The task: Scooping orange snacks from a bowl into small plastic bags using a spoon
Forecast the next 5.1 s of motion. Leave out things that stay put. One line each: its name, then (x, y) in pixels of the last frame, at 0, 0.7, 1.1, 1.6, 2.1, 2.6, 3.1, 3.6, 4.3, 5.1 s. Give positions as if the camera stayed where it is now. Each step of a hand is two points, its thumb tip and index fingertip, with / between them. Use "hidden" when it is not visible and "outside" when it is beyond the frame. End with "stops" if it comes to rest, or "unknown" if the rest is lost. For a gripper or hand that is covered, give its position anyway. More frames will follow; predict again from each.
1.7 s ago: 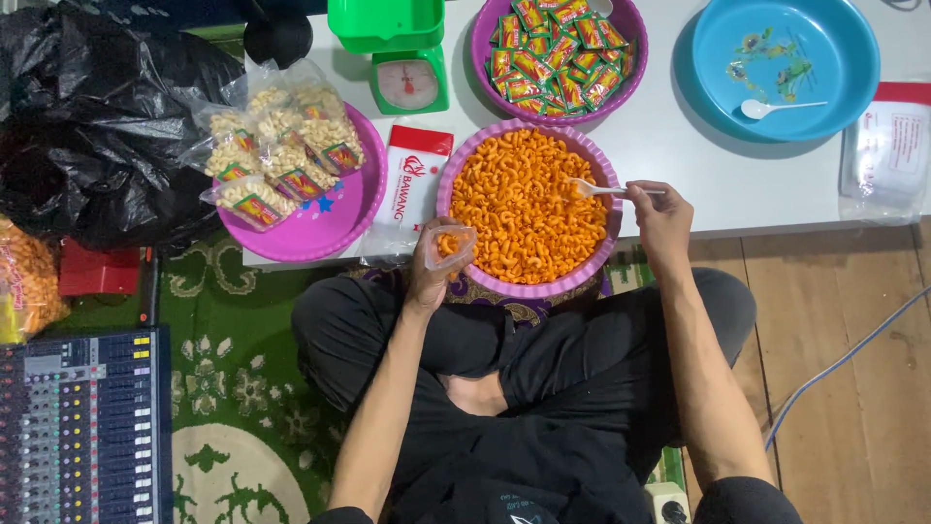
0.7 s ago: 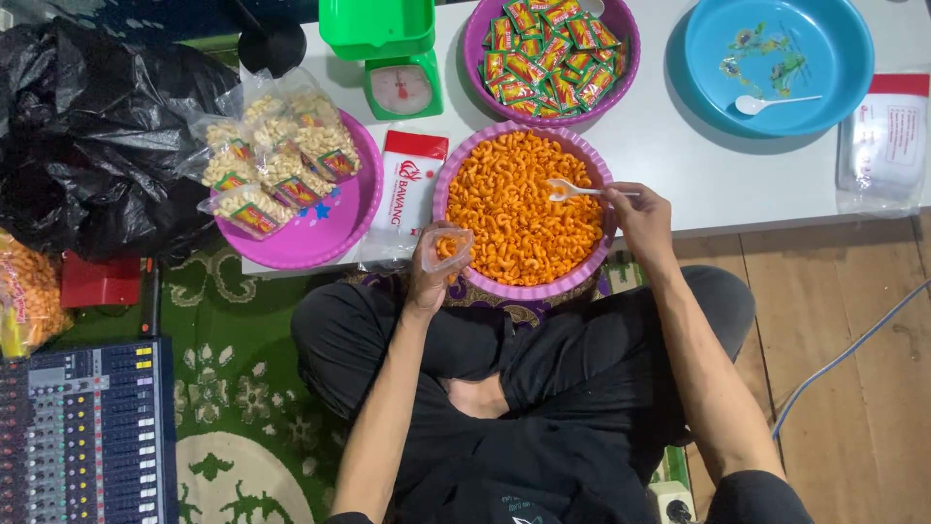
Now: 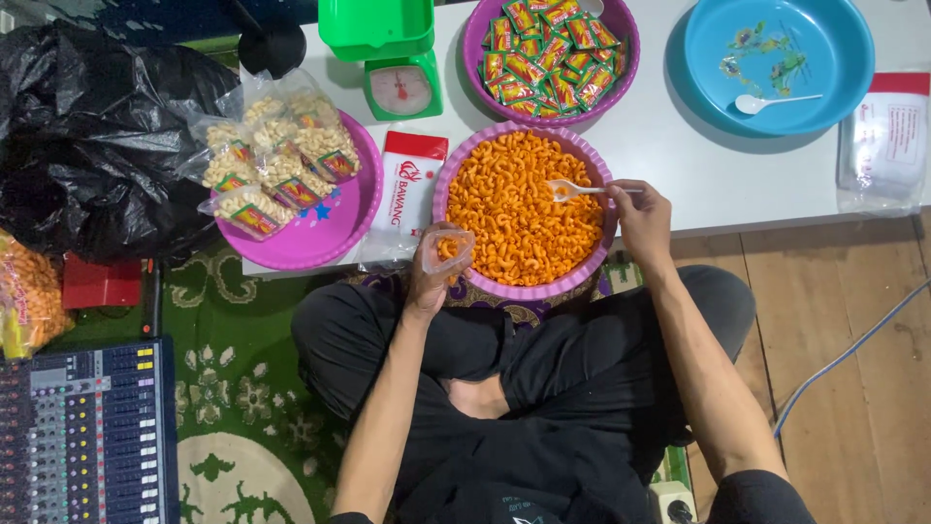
white plastic spoon: (586, 191) (594, 190) (600, 191) (596, 193) (537, 222) (472, 264) (472, 267) (471, 268) (585, 194) (595, 209)
small clear plastic bag of orange snacks: (448, 252) (447, 252) (449, 252) (456, 250) (471, 248) (463, 259) (466, 265) (470, 263) (458, 256) (460, 257)
left hand: (470, 257)/(450, 222) (471, 257)/(449, 222) (468, 259)/(447, 225) (476, 262)/(450, 223) (493, 270)/(462, 222) (489, 276)/(462, 230) (487, 279)/(463, 232) (484, 278)/(460, 233) (475, 267)/(446, 226) (477, 267)/(448, 227)
right hand: (612, 188)/(610, 184) (624, 185)/(624, 187) (631, 185)/(630, 185) (627, 187)/(628, 187) (567, 209)/(565, 206) (500, 273)/(475, 271) (490, 278)/(474, 278) (487, 278)/(474, 279) (623, 205)/(614, 200) (609, 210)/(606, 207)

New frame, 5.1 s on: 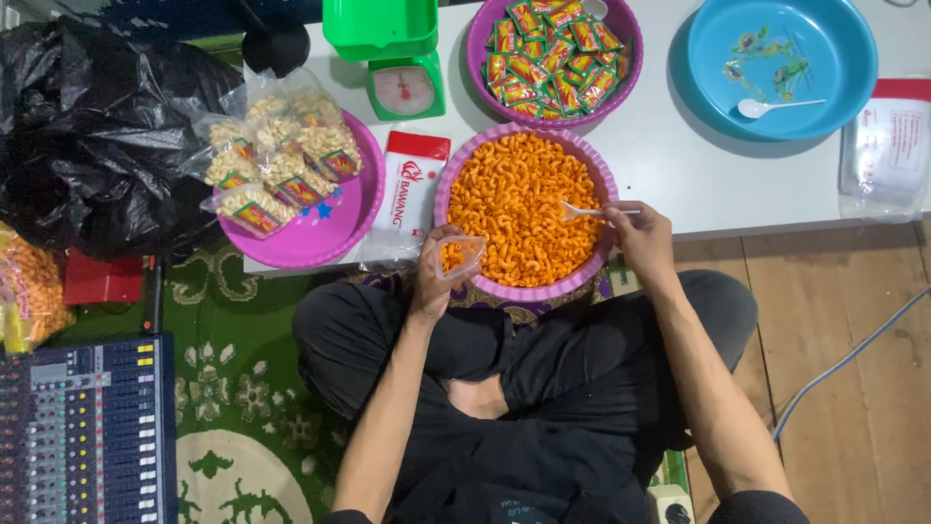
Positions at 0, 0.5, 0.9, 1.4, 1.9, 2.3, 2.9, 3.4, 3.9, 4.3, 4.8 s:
white plastic spoon: (594, 211) (560, 195) (569, 184) (572, 193) (554, 194) (568, 172) (570, 178) (553, 193) (551, 196) (564, 197) (594, 183)
small clear plastic bag of orange snacks: (458, 258) (456, 209) (460, 221) (472, 219) (461, 234) (470, 222) (457, 207) (458, 211) stops
left hand: (475, 267)/(447, 227) (477, 220)/(454, 181) (480, 229)/(458, 193) (488, 228)/(473, 193) (485, 239)/(476, 209) (490, 230)/(481, 197) (472, 210)/(458, 186) (471, 216)/(457, 187) (471, 221)/(458, 190) stops
right hand: (608, 212)/(605, 209) (583, 199)/(574, 190) (588, 189)/(577, 182) (587, 191)/(583, 187) (577, 199)/(563, 188) (593, 181)/(584, 168) (587, 182)/(577, 175) (584, 193)/(568, 187) (551, 201)/(545, 196) (571, 199)/(567, 197) (598, 184)/(598, 184)

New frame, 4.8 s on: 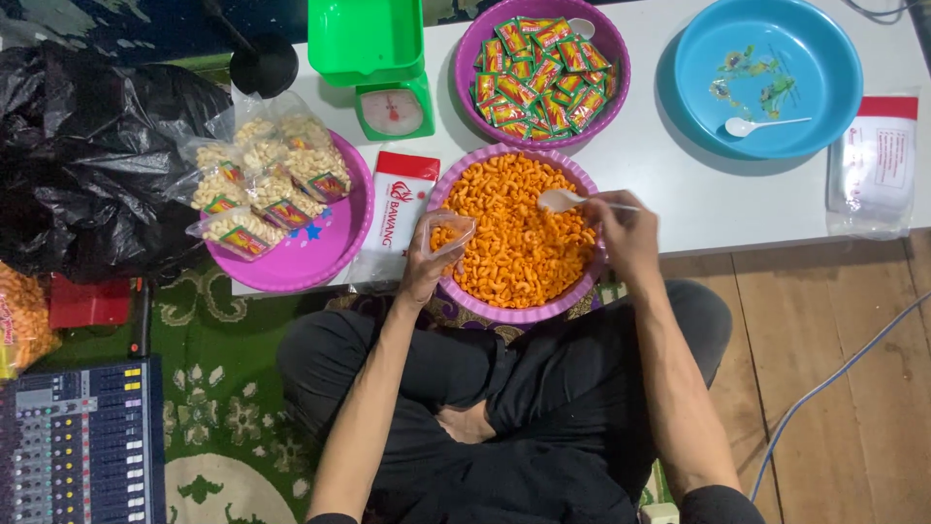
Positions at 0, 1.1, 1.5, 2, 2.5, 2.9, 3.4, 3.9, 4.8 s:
white plastic spoon: (582, 201) (590, 206) (580, 211) (584, 205) (576, 210) (575, 209) (572, 215) (563, 219) (563, 215)
right hand: (586, 203)/(586, 202) (591, 201)/(594, 204) (582, 202)/(583, 207) (588, 198)/(592, 204) (567, 204)/(570, 209) (576, 202)/(578, 205) (577, 203)/(580, 210) (567, 209)/(571, 213) (566, 210)/(568, 209)

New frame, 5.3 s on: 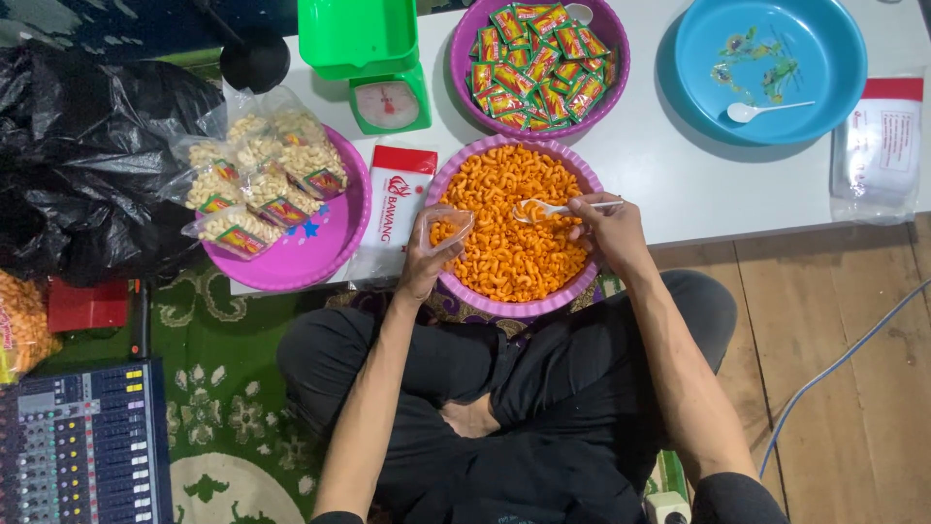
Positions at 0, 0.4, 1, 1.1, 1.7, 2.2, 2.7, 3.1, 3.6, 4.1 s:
white plastic spoon: (563, 208) (551, 211) (522, 210) (501, 219) (468, 243) (467, 248) (453, 254) (458, 239) (450, 251) (450, 246)
small clear plastic bag of orange snacks: (447, 230) (446, 231) (463, 241) (463, 240) (456, 251) (457, 255) (445, 251) (455, 248) (451, 250) (451, 239)
left hand: (460, 239)/(446, 204) (463, 240)/(447, 203) (488, 256)/(460, 209) (482, 259)/(459, 215) (484, 272)/(460, 215) (482, 282)/(460, 222) (478, 272)/(453, 218) (478, 264)/(456, 218) (480, 273)/(450, 215) (482, 263)/(456, 212)
right hand: (571, 204)/(573, 204) (561, 205)/(561, 205) (529, 209)/(532, 202) (503, 217)/(496, 215) (479, 262)/(466, 259) (469, 268)/(466, 269) (466, 258)/(459, 262) (474, 248)/(462, 253) (467, 257)/(454, 260) (468, 258)/(451, 255)

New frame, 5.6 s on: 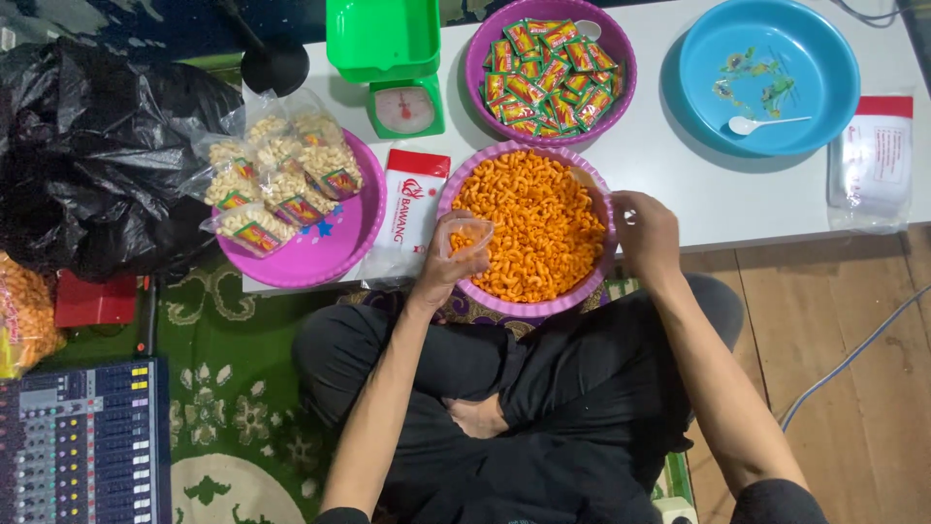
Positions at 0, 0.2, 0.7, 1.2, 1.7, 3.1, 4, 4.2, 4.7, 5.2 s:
white plastic spoon: (604, 194) (587, 181) (574, 165) (531, 177) (559, 196) (552, 207) (595, 190) (593, 198) (550, 230) (584, 173)
left hand: (494, 261)/(469, 211) (497, 259)/(469, 209) (495, 249)/(470, 210) (491, 250)/(466, 208) (491, 251)/(467, 206) (486, 244)/(458, 202) (492, 254)/(469, 209) stops
right hand: (615, 206)/(609, 196) (593, 193)/(599, 178) (583, 169)/(587, 161) (552, 179)/(538, 174) (582, 206)/(561, 198) (574, 216)/(558, 207) (617, 201)/(607, 198) (602, 208)/(595, 206) (570, 234)/(559, 227) (596, 179)/(592, 174)

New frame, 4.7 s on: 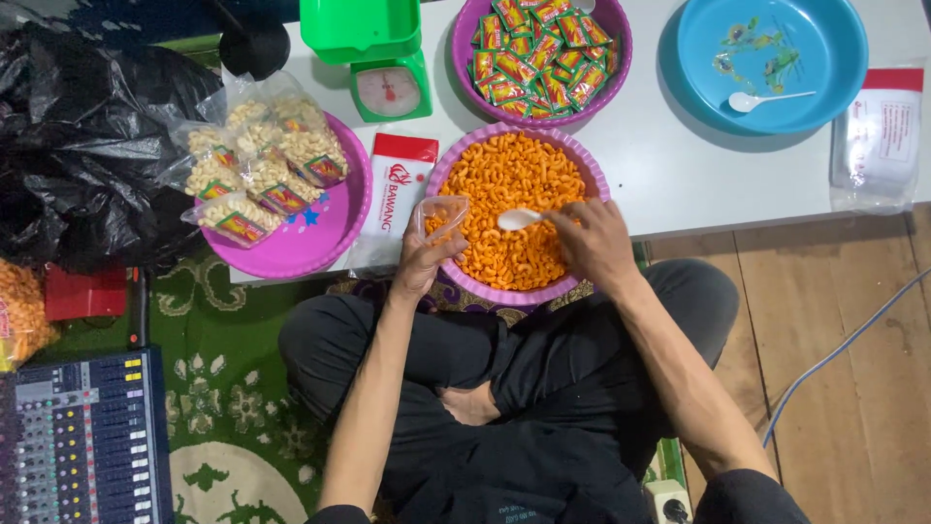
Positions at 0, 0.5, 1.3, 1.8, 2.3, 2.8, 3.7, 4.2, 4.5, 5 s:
white plastic spoon: (540, 217) (575, 156) (534, 142) (511, 130) (493, 149) (531, 185) (550, 184) (532, 204) (535, 203) (526, 196)
right hand: (560, 221)/(549, 214) (587, 163)/(583, 158) (556, 143)/(545, 143) (526, 125)/(518, 128) (500, 144)/(495, 146) (546, 178)/(539, 180) (569, 184)/(560, 185) (552, 208)/(540, 205) (559, 210)/(548, 206) (543, 200)/(532, 196)

